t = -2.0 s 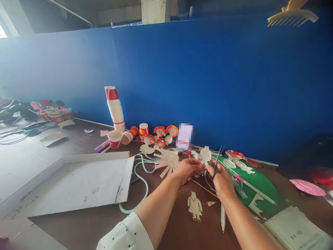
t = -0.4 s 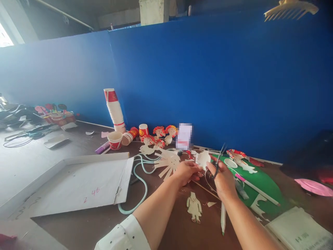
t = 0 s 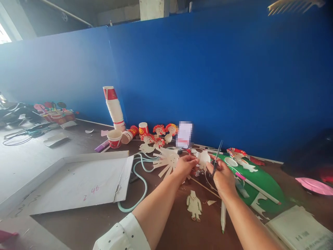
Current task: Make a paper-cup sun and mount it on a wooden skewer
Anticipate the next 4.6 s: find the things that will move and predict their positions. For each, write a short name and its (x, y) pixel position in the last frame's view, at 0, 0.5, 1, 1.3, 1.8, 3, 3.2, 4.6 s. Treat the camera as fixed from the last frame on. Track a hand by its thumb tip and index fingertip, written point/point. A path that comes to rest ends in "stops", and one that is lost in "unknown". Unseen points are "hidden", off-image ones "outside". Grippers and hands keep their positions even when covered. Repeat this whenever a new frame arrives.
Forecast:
black-handled scissors: (216, 160) (219, 160) (219, 160) (215, 160) (206, 164) (202, 168) (202, 168) (205, 168)
white paper figure cutout: (204, 158) (203, 160) (202, 159) (200, 162) (195, 157) (194, 155) (194, 155) (197, 157)
left hand: (201, 159)/(198, 161) (199, 159)/(196, 162) (200, 159)/(196, 161) (204, 161)/(199, 163) (197, 155)/(194, 159) (194, 153)/(192, 158) (195, 153)/(193, 159) (199, 155)/(196, 161)
right hand: (206, 162)/(208, 154) (209, 162)/(211, 154) (209, 162)/(211, 153) (205, 163)/(207, 154) (199, 164)/(197, 165) (195, 168)/(194, 173) (195, 168)/(193, 171) (197, 165)/(198, 174)

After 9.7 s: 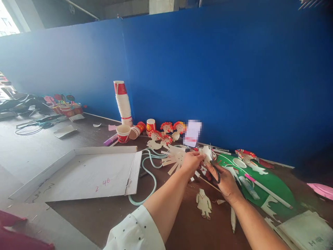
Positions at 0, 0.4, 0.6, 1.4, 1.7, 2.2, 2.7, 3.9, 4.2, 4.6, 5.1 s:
white paper figure cutout: (207, 154) (206, 154) (206, 154) (206, 154) (205, 154) (204, 154) (204, 154) (205, 155) (205, 155) (205, 155) (198, 149)
left hand: (207, 155)/(204, 159) (206, 155)/(204, 159) (205, 155)/(204, 159) (205, 154)/(204, 159) (207, 153)/(203, 159) (207, 153)/(202, 159) (204, 153)/(202, 159) (205, 154)/(201, 159) (206, 154)/(201, 159) (204, 154)/(200, 159) (198, 148)/(196, 153)
right hand: (207, 165)/(207, 174) (206, 165)/(208, 175) (206, 165)/(208, 175) (206, 165)/(209, 175) (206, 165)/(208, 175) (206, 165)/(208, 174) (206, 165)/(209, 175) (206, 163)/(208, 174) (206, 164)/(208, 174) (206, 164)/(208, 174) (203, 168)/(199, 167)

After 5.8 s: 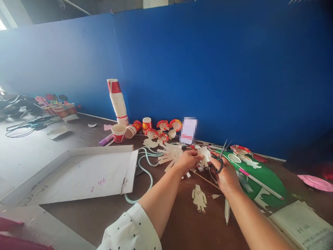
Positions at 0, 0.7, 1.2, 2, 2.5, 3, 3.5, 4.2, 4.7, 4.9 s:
black-handled scissors: (220, 158) (221, 157) (219, 157) (219, 157) (215, 156) (209, 157) (214, 157) (225, 157) stops
left hand: (205, 155)/(201, 159) (206, 158)/(202, 163) (204, 157)/(202, 156) (208, 160)/(207, 161) (207, 159)/(203, 162) (203, 158)/(203, 160) (206, 160)/(205, 161) (203, 151)/(199, 153) stops
right hand: (210, 156)/(209, 151) (211, 158)/(211, 150) (210, 159)/(211, 151) (209, 158)/(213, 151) (209, 160)/(210, 152) (207, 162)/(208, 151) (210, 160)/(210, 153) (216, 156)/(219, 149) stops

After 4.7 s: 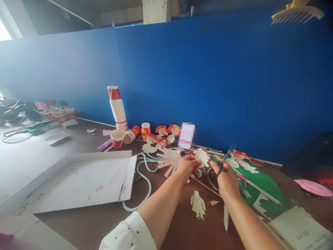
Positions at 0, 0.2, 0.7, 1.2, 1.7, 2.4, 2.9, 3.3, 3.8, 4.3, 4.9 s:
black-handled scissors: (222, 162) (222, 162) (220, 162) (221, 162) (222, 162) (219, 162) (219, 161) (220, 161) (219, 162) (215, 162) (209, 163)
left hand: (203, 159)/(198, 160) (203, 160)/(198, 160) (202, 158)/(201, 160) (197, 158)/(198, 158) (194, 152)/(194, 158) (200, 156)/(198, 159) (201, 156)/(197, 159) (201, 156)/(198, 160) (200, 157)/(197, 160) (202, 158)/(200, 159) (200, 156)/(197, 160)
right hand: (212, 161)/(215, 153) (212, 161)/(215, 153) (210, 163)/(213, 155) (211, 162)/(215, 154) (211, 162)/(216, 155) (208, 163)/(212, 154) (208, 163)/(212, 156) (209, 163)/(212, 155) (208, 163)/(213, 155) (206, 164)/(209, 156) (200, 167)/(202, 160)

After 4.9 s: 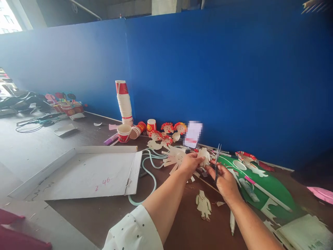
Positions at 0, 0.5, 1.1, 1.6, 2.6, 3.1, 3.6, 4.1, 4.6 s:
black-handled scissors: (216, 164) (215, 164) (207, 170) stops
left hand: (208, 156)/(204, 160) (201, 154)/(198, 155) (199, 150)/(198, 152) (198, 148)/(196, 151) (195, 148)/(196, 150) (198, 149)/(197, 151) (202, 152)/(199, 152) stops
right hand: (206, 167)/(208, 160) (207, 166)/(208, 161) (200, 170)/(200, 176) (199, 172)/(201, 180) (198, 175)/(198, 175) (199, 172)/(198, 175) (202, 168)/(200, 175) (201, 170)/(199, 171) (200, 171)/(199, 174)

